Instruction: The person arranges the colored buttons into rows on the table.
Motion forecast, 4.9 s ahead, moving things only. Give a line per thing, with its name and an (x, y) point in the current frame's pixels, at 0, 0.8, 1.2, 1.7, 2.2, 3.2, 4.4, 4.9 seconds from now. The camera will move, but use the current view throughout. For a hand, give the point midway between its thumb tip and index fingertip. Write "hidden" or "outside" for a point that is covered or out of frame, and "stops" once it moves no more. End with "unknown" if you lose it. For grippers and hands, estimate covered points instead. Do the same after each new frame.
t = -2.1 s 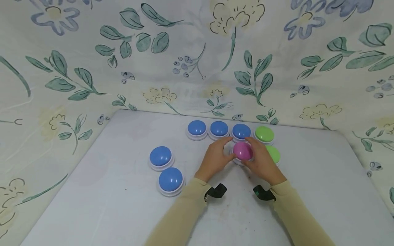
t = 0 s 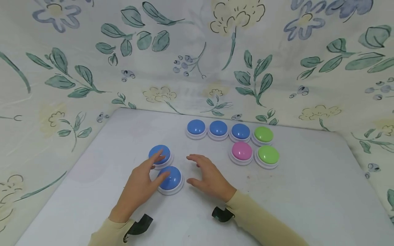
blue button with white base: (169, 179) (169, 180) (170, 179) (169, 180) (171, 178) (184, 165) (200, 150) (205, 146)
left hand: (157, 162) (154, 178) (154, 179) (153, 179) (155, 178) (167, 166) (185, 152) (189, 146)
right hand: (178, 168) (165, 176) (165, 176) (166, 176) (167, 175) (179, 163) (194, 149) (199, 145)

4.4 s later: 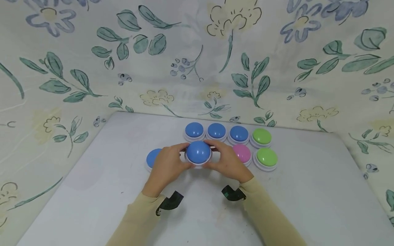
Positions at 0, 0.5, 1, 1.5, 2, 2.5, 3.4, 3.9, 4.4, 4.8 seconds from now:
blue button with white base: (198, 153) (203, 149) (207, 147) (210, 146) (212, 147) (212, 149) stops
left hand: (183, 155) (187, 149) (191, 147) (194, 147) (196, 148) (197, 150) stops
right hand: (193, 153) (197, 148) (200, 147) (203, 146) (204, 147) stops

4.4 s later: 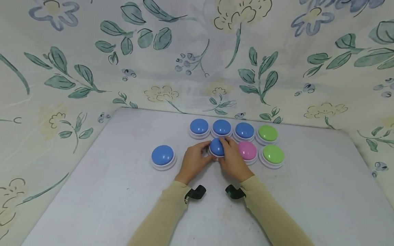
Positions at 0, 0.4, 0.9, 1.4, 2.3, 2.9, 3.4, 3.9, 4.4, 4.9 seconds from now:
blue button with white base: (163, 156) (163, 156) (163, 156) (163, 156) (163, 156) (163, 156) (163, 156) (163, 156) (163, 155) (169, 151)
left hand: (203, 149) (203, 148) (196, 140) (177, 132) (149, 139) (146, 147) (148, 154) (148, 156) (149, 156) (154, 151)
right hand: (210, 147) (209, 147) (208, 145) (196, 147) (171, 147) (163, 153) (164, 154) (162, 156) (162, 154) (166, 150)

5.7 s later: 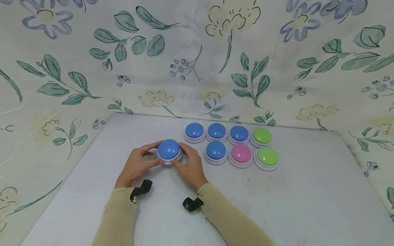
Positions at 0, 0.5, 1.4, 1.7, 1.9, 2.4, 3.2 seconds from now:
blue button with white base: (169, 150) (172, 148) (180, 147) (182, 147) (184, 147) (186, 149) (188, 151)
left hand: (155, 150) (158, 148) (166, 148) (168, 148) (169, 149) (170, 150) (172, 152)
right hand: (166, 151) (169, 148) (177, 147) (179, 147) (180, 147) (181, 148) (183, 150)

